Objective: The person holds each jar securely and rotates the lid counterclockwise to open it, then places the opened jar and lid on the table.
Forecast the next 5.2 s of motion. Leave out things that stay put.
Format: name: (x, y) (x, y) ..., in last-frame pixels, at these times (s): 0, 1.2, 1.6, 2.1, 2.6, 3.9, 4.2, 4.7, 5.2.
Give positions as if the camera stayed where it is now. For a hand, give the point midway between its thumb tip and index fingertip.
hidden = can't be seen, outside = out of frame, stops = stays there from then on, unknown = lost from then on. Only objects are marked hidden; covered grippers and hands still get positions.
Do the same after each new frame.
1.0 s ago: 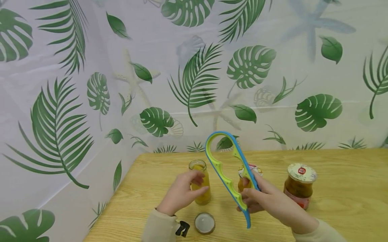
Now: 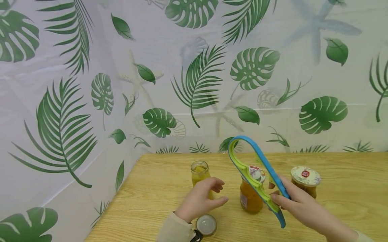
blue and green jar opener: (259, 177) (272, 166) (273, 166) (272, 166) (271, 167) (270, 169) (270, 169) (269, 172) (270, 174)
glass jar of orange fruit: (252, 195) (252, 195) (252, 195) (259, 193) (259, 193) (255, 207) (255, 208) (253, 208) (255, 204)
white fruit-printed lid with pink lettering: (254, 174) (254, 174) (254, 174) (255, 175) (254, 175) (249, 188) (250, 190) (249, 189) (249, 185)
left hand: (230, 185) (242, 180) (249, 180) (257, 181) (257, 181) (259, 195) (260, 197) (259, 197) (259, 190)
right hand: (268, 185) (284, 180) stops

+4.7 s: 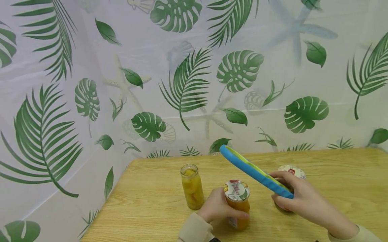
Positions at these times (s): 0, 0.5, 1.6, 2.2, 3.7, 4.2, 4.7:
blue and green jar opener: (256, 172) (258, 174) (254, 184) (254, 186) stops
glass jar of orange fruit: (238, 209) (238, 205) (232, 203) (232, 205) stops
white fruit-printed lid with pink lettering: (236, 190) (236, 186) (229, 175) (230, 177) stops
left hand: (248, 197) (248, 191) (241, 180) (241, 182) stops
right hand: (268, 179) (271, 179) (272, 184) (272, 185) (274, 189) stops

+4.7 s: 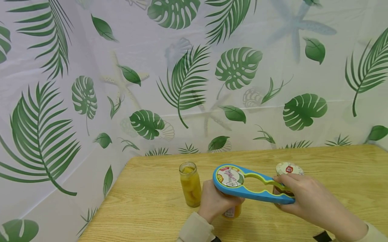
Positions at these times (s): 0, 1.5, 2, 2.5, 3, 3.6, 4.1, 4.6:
blue and green jar opener: (255, 184) (255, 185) (257, 186) (260, 188) (263, 191) (266, 196) (268, 199) (269, 201)
glass jar of orange fruit: (232, 204) (232, 207) (233, 209) (235, 212) (236, 216) (239, 224) (241, 227) (243, 230)
white fruit-printed lid with pink lettering: (230, 176) (230, 178) (232, 180) (234, 182) (236, 186) (240, 193) (242, 196) (243, 199)
left hand: (242, 181) (242, 182) (244, 184) (246, 187) (248, 190) (250, 197) (251, 201) (252, 204)
right hand: (274, 188) (273, 189) (273, 189) (275, 190) (277, 190) (287, 188) (290, 189) (290, 189)

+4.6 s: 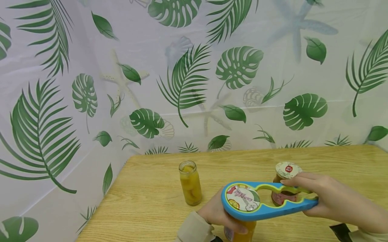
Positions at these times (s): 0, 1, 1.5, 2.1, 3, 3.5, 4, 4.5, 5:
blue and green jar opener: (269, 200) (275, 208) (276, 213) (274, 210) (272, 198) (272, 194) (273, 192) (273, 195) (277, 195)
glass jar of orange fruit: (242, 229) (253, 239) hidden hidden (250, 228) (249, 224) (248, 223) (249, 227) (251, 225)
white fruit-printed lid with pink lettering: (243, 198) (250, 212) (253, 218) (251, 212) (247, 195) (246, 190) (247, 191) (248, 195) (253, 192)
left hand: (252, 203) (255, 216) unknown
right hand: (290, 189) (290, 193) (290, 197) (290, 195) (291, 187) (289, 185) (292, 184) (292, 185) (294, 187)

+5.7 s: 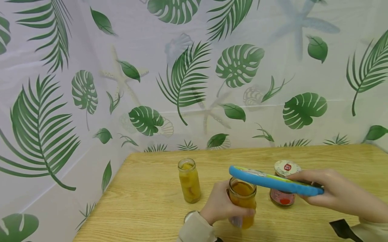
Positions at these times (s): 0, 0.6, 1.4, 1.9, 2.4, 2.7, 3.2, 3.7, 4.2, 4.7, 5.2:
blue and green jar opener: (276, 182) (276, 179) (273, 179) (272, 190) (276, 214) (271, 216) (266, 214) (262, 220) (263, 225) stops
glass jar of orange fruit: (243, 204) (239, 200) (235, 197) (232, 191) (233, 182) stops
white fruit-printed lid with pink lettering: (250, 172) (251, 168) (249, 170) (247, 178) (249, 205) (249, 208) (240, 212) (236, 218) (237, 221) stops
left hand: (254, 192) (249, 192) (242, 187) (237, 181) (238, 174) (238, 172) (225, 178) (218, 200) (219, 201) (220, 203) (221, 204)
right hand: (290, 182) (292, 180) (289, 180) (286, 192) (292, 208) (287, 213) (287, 217) (281, 221) (283, 225) stops

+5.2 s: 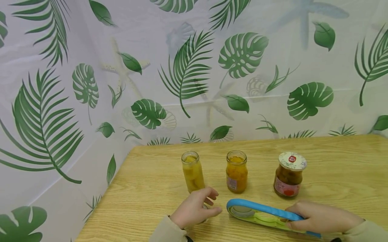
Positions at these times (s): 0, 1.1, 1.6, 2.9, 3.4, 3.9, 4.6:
blue and green jar opener: (269, 215) (269, 216) (270, 217) (302, 179) (307, 173) stops
white fruit-printed lid with pink lettering: (243, 212) (256, 208) (256, 208) (256, 208) (256, 208) (256, 208) hidden
left hand: (225, 195) (225, 197) (225, 197) (247, 184) (271, 172) (287, 168) (296, 171)
right hand: (287, 217) (285, 214) (285, 213) (317, 184) (320, 176) stops

